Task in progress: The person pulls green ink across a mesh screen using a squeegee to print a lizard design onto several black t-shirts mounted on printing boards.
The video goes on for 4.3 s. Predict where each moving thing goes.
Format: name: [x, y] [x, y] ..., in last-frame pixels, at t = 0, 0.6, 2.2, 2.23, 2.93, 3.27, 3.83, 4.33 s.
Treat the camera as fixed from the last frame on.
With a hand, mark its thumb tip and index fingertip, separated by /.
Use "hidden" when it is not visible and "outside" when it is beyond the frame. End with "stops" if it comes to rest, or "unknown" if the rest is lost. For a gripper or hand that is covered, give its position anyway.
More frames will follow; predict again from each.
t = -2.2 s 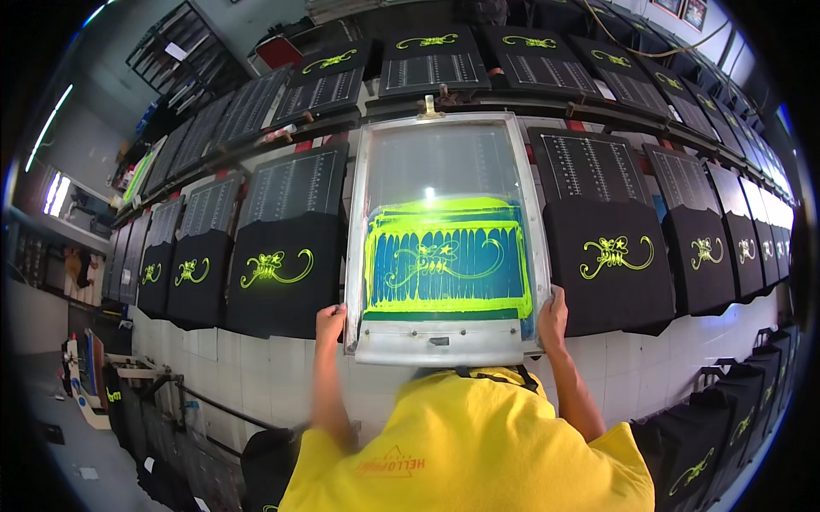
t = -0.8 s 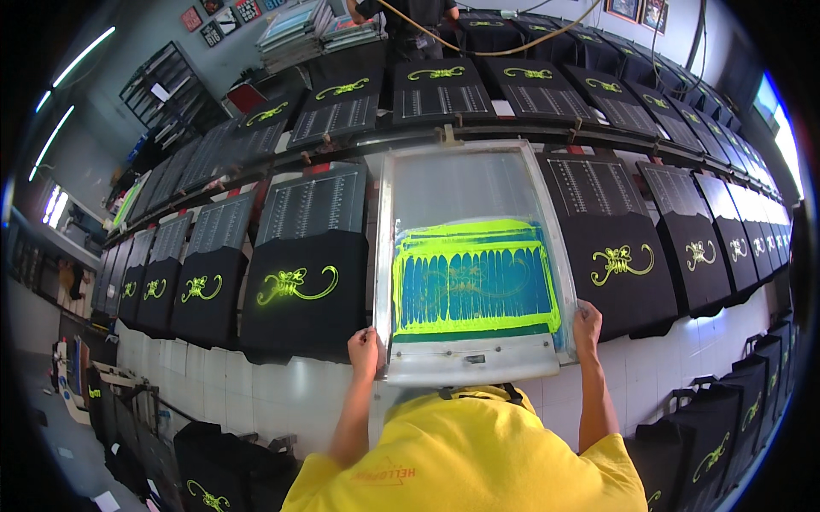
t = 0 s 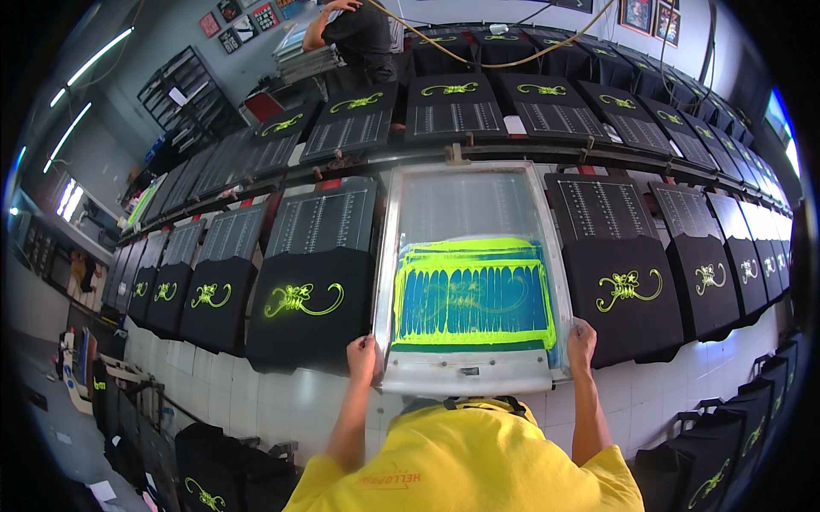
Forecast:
metal-handled squeegee: [468, 371] [466, 374] [475, 295] [475, 289] [479, 269] [480, 336] [482, 356] [479, 349]
left hand: [370, 335]/[373, 342] [372, 338]/[370, 344] [467, 384]/[478, 397] [466, 385]/[476, 397] [464, 386]/[471, 398] [463, 388]/[469, 399] [464, 387]/[464, 400] [457, 389]/[461, 392]
right hand: [575, 328]/[574, 318] [571, 331]/[569, 320] [499, 311]/[495, 295] [499, 306]/[495, 289] [505, 269]/[502, 258] [506, 338]/[504, 326] [507, 366]/[504, 356] [508, 357]/[505, 349]

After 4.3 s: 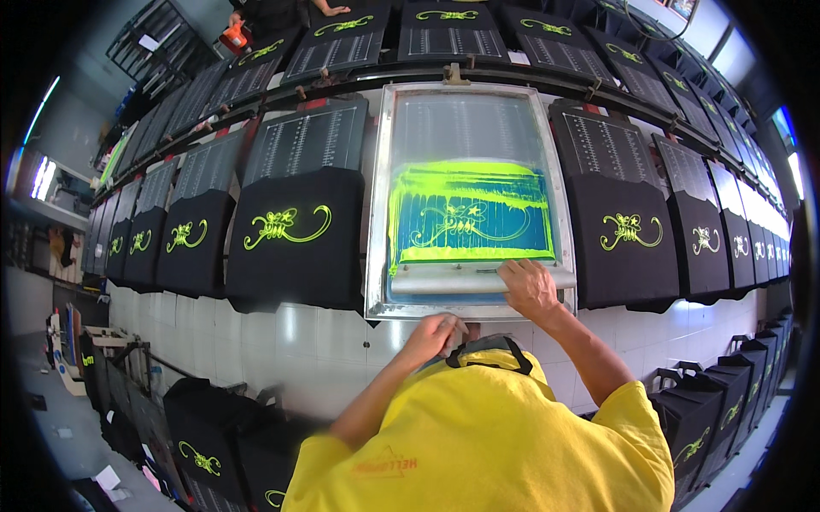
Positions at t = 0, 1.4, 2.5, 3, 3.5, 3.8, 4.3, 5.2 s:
metal-handled squeegee: [480, 278] [473, 201] [473, 237] [474, 185] [475, 283] [474, 301] [475, 305] [466, 308]
left hand: [458, 321]/[462, 325] [401, 202]/[412, 191] [399, 240]/[408, 228] [395, 191]/[406, 186] [397, 283]/[405, 270] [399, 309]/[407, 292] [389, 294]/[376, 272] [359, 267]/[357, 281]
right hand: [511, 288]/[509, 279] [542, 216]/[539, 204] [545, 252]/[541, 239] [545, 194]/[543, 187] [550, 291]/[546, 274] [533, 323]/[538, 294] [567, 282]/[572, 267] [569, 267]/[567, 261]

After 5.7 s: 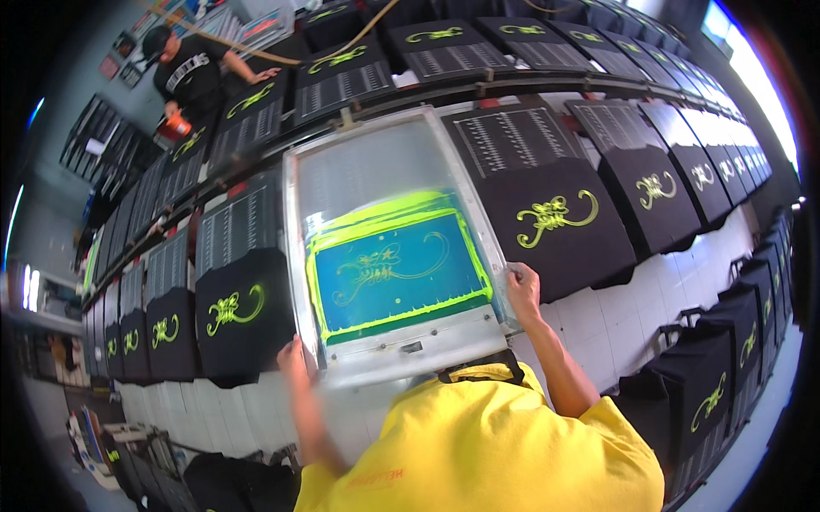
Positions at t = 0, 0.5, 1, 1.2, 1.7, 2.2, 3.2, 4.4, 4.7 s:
aluminium-framed mesh printing screen: [388, 236] [498, 208] [536, 197] [534, 195] [533, 195] [533, 195] [541, 195] stops
metal-handled squeegee: [411, 348] [538, 317] [574, 293] [571, 288] [568, 289] [567, 290] [577, 274] [544, 187] [561, 221]
left hand: [297, 336]/[304, 340] [409, 319]/[415, 326] [467, 292]/[465, 303] [465, 287]/[462, 299] [464, 287]/[462, 303] [467, 285]/[463, 299] [573, 299]/[580, 304] [569, 301]/[577, 314] [568, 303]/[576, 315]
right hand: [511, 273]/[508, 266] [607, 247]/[603, 240] [631, 232]/[626, 225] [628, 228]/[623, 221] [625, 230]/[620, 223] [624, 232]/[619, 224] [602, 275]/[597, 261] [566, 184]/[554, 176] [584, 225]/[574, 214]

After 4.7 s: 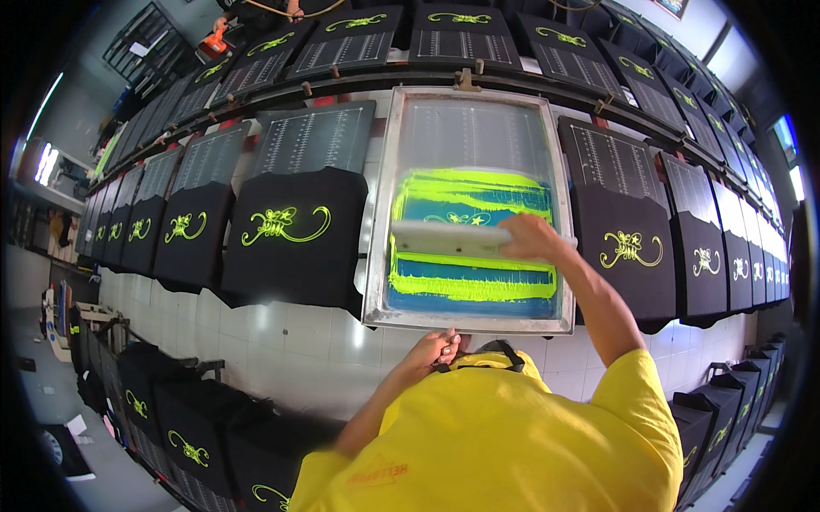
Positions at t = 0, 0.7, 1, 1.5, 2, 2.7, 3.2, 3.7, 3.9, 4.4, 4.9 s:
metal-handled squeegee: [480, 239] [470, 275] [476, 258] [474, 280] [476, 204] [474, 286] [476, 206] [476, 282] [471, 305] [471, 316] [465, 316]
left hand: [454, 328]/[455, 345] [406, 281]/[409, 268] [398, 262]/[407, 253] [402, 277]/[410, 267] [403, 206]/[408, 202] [401, 285]/[408, 276] [405, 204]/[410, 200] [397, 287]/[407, 274] [395, 310]/[405, 296] [403, 331]/[406, 303] [359, 276]/[354, 285]
right hand: [505, 254]/[501, 238] [532, 283]/[527, 262] [546, 272]/[547, 262] [544, 293]/[542, 283] [540, 221]/[540, 210] [543, 297]/[541, 284] [541, 217]/[540, 207] [547, 291]/[546, 281] [536, 321]/[537, 302] [525, 334]/[538, 304] [570, 284]/[569, 275]

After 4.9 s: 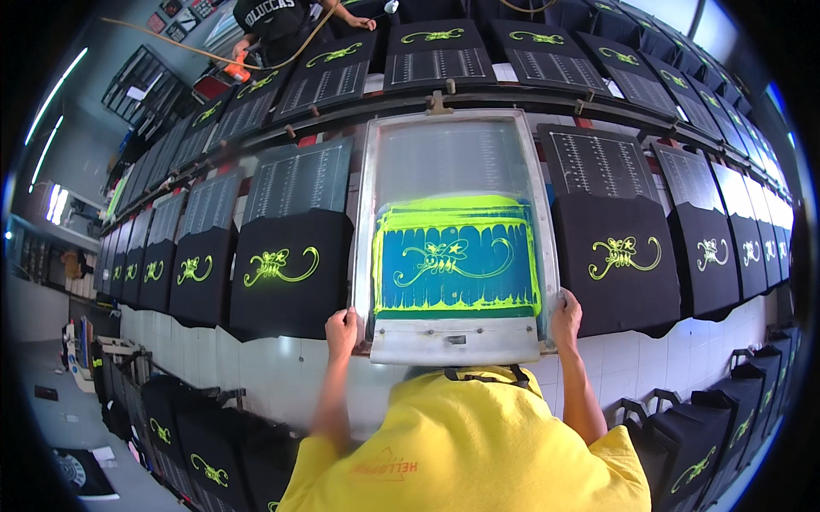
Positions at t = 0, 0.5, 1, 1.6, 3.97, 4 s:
aluminium-framed mesh printing screen: [454, 230] [454, 229] [510, 226] [618, 232] [610, 229] [610, 229]
metal-handled squeegee: [455, 340] [454, 340] [513, 345] [619, 332] [622, 313] [620, 311]
left hand: [352, 309]/[349, 317] [348, 305]/[351, 313] [391, 311]/[395, 319] [530, 308]/[524, 318] [621, 353]/[617, 356] [621, 351]/[618, 354]
right hand: [561, 299]/[560, 290] [563, 294]/[562, 288] [611, 293]/[610, 284] [680, 291]/[678, 284] [650, 324]/[647, 306] [648, 323]/[647, 306]

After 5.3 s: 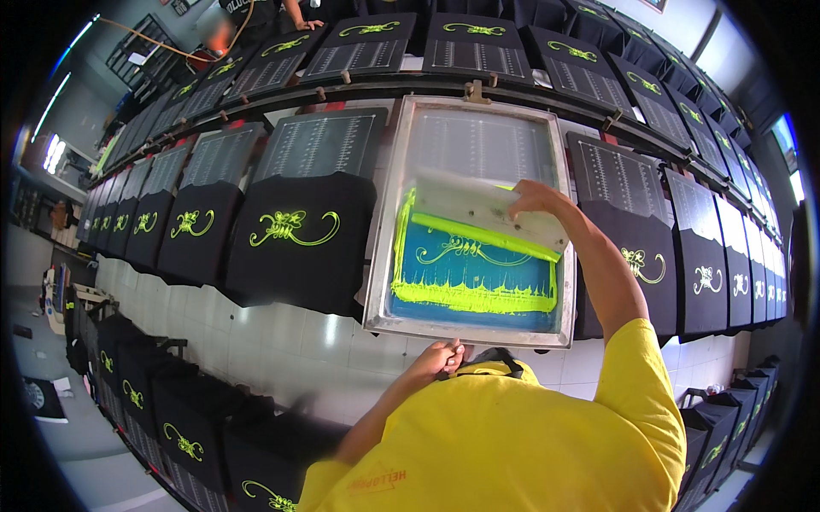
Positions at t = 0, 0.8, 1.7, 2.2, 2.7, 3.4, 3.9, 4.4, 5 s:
metal-handled squeegee: [488, 212] [479, 312] [485, 299] [479, 298] [480, 241] [476, 311] [481, 257] [483, 215] [470, 319]
left hand: [458, 336]/[457, 353] [457, 338]/[455, 355] [412, 308]/[420, 282] [404, 302]/[414, 283] [411, 239]/[420, 228] [401, 310]/[413, 293] [408, 255]/[418, 242] [408, 213]/[417, 206] [398, 321]/[410, 303]
right hand: [513, 219]/[511, 206] [502, 325]/[505, 310] [501, 314]/[501, 289] [547, 315]/[545, 301] [546, 263]/[545, 251] [545, 328]/[543, 308] [547, 278]/[543, 261] [553, 231]/[549, 222] [531, 342]/[535, 320]

